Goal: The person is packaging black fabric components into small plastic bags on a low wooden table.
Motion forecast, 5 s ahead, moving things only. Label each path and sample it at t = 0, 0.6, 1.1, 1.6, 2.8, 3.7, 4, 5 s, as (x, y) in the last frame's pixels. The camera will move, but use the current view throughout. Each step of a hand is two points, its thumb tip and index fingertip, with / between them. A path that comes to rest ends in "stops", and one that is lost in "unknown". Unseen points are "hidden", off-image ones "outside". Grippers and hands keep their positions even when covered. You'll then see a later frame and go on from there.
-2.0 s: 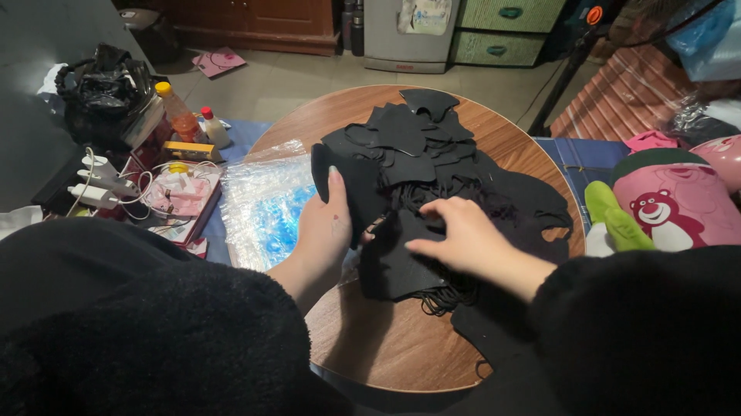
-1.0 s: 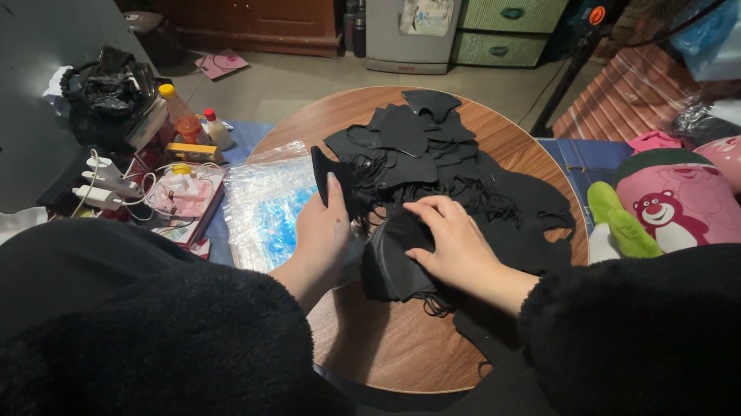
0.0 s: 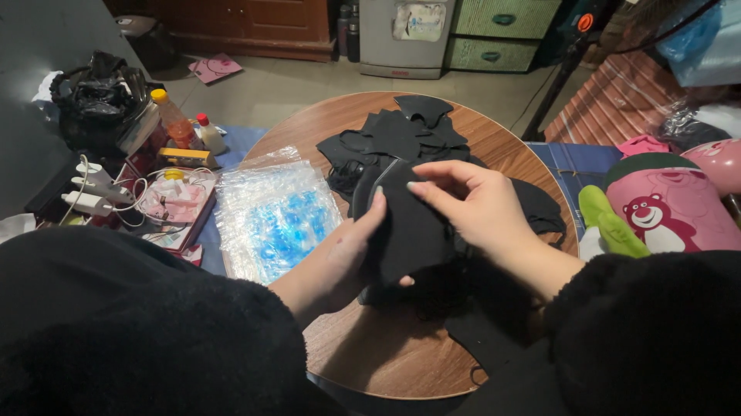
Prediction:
stack of black face masks: (376, 214) (398, 232) (399, 231) (395, 230) (342, 195) (355, 202) (379, 214) (402, 225)
black face mask: hidden hidden hidden hidden (401, 260) (413, 206) (413, 225) (413, 231)
left hand: (392, 183)/(405, 218) (414, 210)/(414, 236) (409, 228)/(405, 246) (395, 225)/(391, 241) (337, 184)/(347, 215) (370, 182)/(376, 211) (412, 192)/(412, 223) (409, 215)/(405, 242)
right hand: (415, 191)/(417, 173) (406, 202)/(406, 185) (392, 211)/(388, 164) (394, 216)/(387, 184) (407, 268)/(407, 223) (433, 180)/(437, 164) (415, 200)/(415, 178) (407, 202)/(407, 177)

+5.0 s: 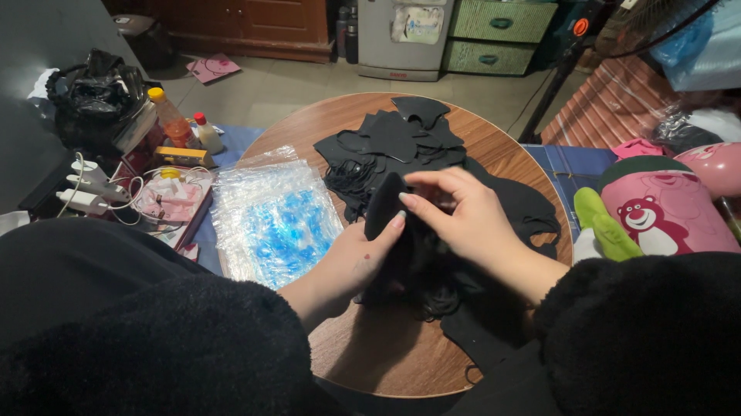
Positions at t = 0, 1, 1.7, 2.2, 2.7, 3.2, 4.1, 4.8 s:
stack of black face masks: (399, 225) (398, 226) (388, 210) (383, 199) (340, 185) (330, 187) (348, 192) (393, 221)
black face mask: hidden hidden (389, 279) (389, 279) (392, 264) (395, 254) (394, 199) (405, 226)
left hand: (407, 215)/(403, 242) (390, 229)/(391, 229) (378, 186)/(379, 227) (360, 173)/(369, 212) (313, 161)/(337, 196) (305, 161)/(331, 194) (341, 158)/(363, 197) (398, 191)/(406, 227)
right hand: (405, 203)/(406, 177) (383, 229)/(374, 186) (415, 219)/(417, 209) (431, 206)/(429, 203) (397, 284)/(412, 230) (402, 276)/(408, 222) (417, 184)/(415, 169) (403, 202)/(401, 178)

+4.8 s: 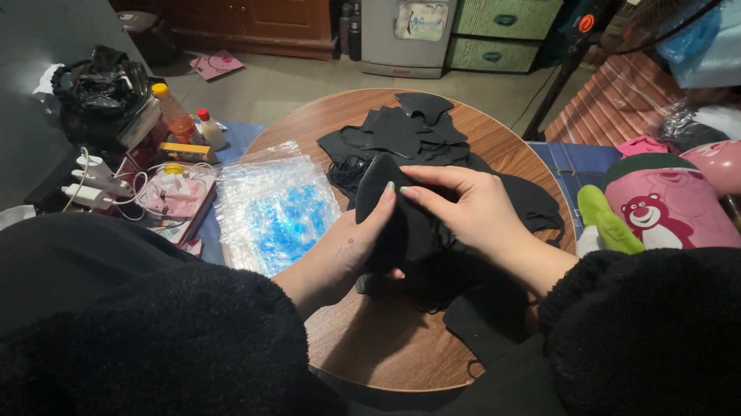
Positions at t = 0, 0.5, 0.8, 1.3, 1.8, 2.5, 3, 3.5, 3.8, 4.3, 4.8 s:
stack of black face masks: (396, 214) (390, 217) (396, 220) (397, 216) (397, 218) (388, 207) (345, 176) (352, 183) (356, 185) (361, 191) (401, 226)
black face mask: (483, 327) (483, 327) (483, 327) (483, 327) (483, 327) (483, 327) (483, 327) (483, 327) (483, 327) (488, 326) (446, 251)
left hand: (401, 183)/(409, 220) (397, 209)/(396, 231) (397, 222)/(397, 232) (384, 230)/(385, 219) (383, 233)/(385, 219) (383, 205)/(380, 216) (332, 150)/(347, 187) (344, 164)/(356, 200) (346, 163)/(357, 202) (355, 168)/(363, 207) (416, 213)/(406, 242)
right hand: (406, 195)/(404, 171) (391, 204)/(384, 155) (388, 213)/(376, 183) (383, 207)/(393, 173) (385, 211)/(392, 177) (400, 214)/(403, 193) (461, 229)/(464, 206) (487, 260)/(498, 222) (483, 294)/(500, 253) (497, 317)/(500, 291) (433, 213)/(435, 199)

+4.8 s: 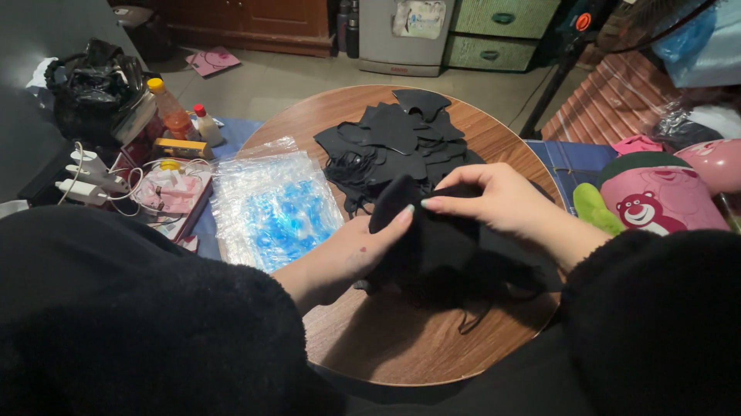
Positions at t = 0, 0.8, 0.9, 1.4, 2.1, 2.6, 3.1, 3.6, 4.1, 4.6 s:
stack of black face masks: (399, 220) (393, 222) (395, 222) (404, 228) (401, 235) (392, 211) (367, 204) (371, 206) stops
black face mask: (445, 243) (410, 224) (409, 224) (412, 231) hidden hidden hidden hidden hidden hidden
black face mask: hidden hidden hidden hidden hidden hidden (479, 254) (479, 254) (473, 251) (464, 245)
left hand: (415, 206)/(405, 237) (412, 188)/(410, 214) (412, 189)/(411, 213) (417, 206)/(413, 227) (414, 232)/(409, 253) (381, 165)/(380, 214) (346, 159)/(360, 205) (355, 162)/(360, 209) (356, 164)/(364, 211) (359, 164)/(367, 211)
right hand: (431, 207)/(433, 194) (422, 187)/(410, 169) (421, 186)/(411, 169) (420, 191)/(409, 177) (387, 217)/(373, 184) (427, 230)/(421, 187) (480, 229)/(490, 208) (476, 257)/(506, 224) (465, 276)/(483, 243) (472, 261)/(467, 226)

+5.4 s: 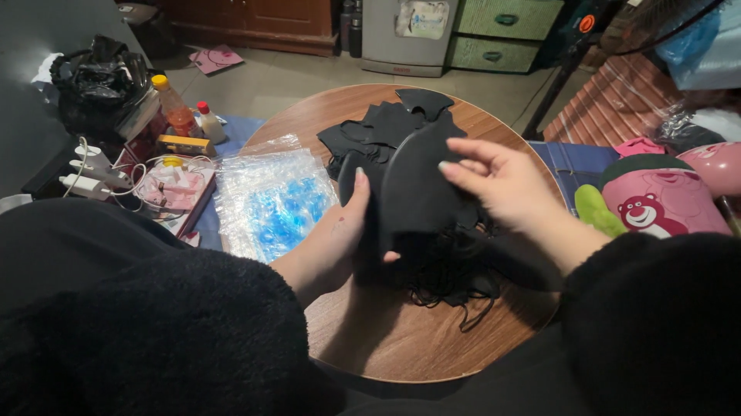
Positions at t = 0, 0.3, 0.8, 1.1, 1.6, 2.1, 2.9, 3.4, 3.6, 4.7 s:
stack of black face masks: (366, 208) (374, 212) (402, 219) (403, 218) (407, 222) (403, 228) (402, 220) stops
black face mask: (421, 191) (416, 200) (411, 222) (412, 220) hidden hidden hidden hidden hidden hidden
left hand: (365, 159)/(379, 206) (382, 165)/(397, 210) (421, 194)/(409, 219) (422, 197)/(410, 218) (416, 194)/(415, 224) (418, 225)/(411, 247) (392, 246)/(395, 242) (392, 240)/(394, 230) stops
right hand: (449, 171)/(454, 141) (417, 187)/(424, 149) (415, 194)/(408, 167) (417, 195)/(412, 167) (415, 198)/(410, 177) (386, 212)/(375, 187) (377, 207)/(389, 184) (382, 206)/(390, 177) (384, 208)/(389, 178) (387, 209)/(390, 180)

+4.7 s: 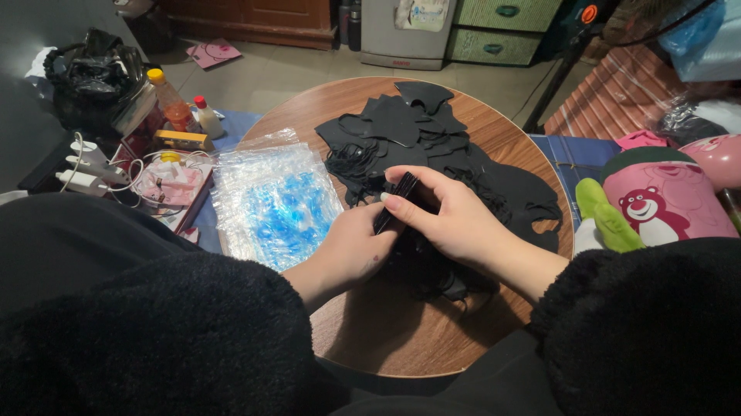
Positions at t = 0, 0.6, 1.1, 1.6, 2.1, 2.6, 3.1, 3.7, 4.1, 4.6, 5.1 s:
stack of black face masks: (401, 213) (400, 212) (401, 213) (401, 213) (393, 204) (384, 190) (405, 201) (397, 178) (390, 168) (404, 184) (411, 193)
left hand: (391, 238)/(394, 226) (391, 237)/(392, 232) (390, 237)/(394, 230) (388, 237)/(393, 232) (393, 206)/(387, 229) (369, 169)/(378, 211) (414, 191)/(411, 225) (391, 178)/(388, 208) (381, 165)/(380, 197) (412, 188)/(400, 209) (410, 195)/(402, 221)
right hand: (384, 203)/(387, 174) (383, 204)/(386, 175) (386, 208)/(387, 178) (384, 209)/(387, 178) (411, 212)/(404, 194) (435, 205)/(430, 181) (441, 209)/(426, 198) (432, 188)/(437, 213) (426, 183)/(411, 218) (434, 209)/(427, 145) (450, 198)/(426, 178)

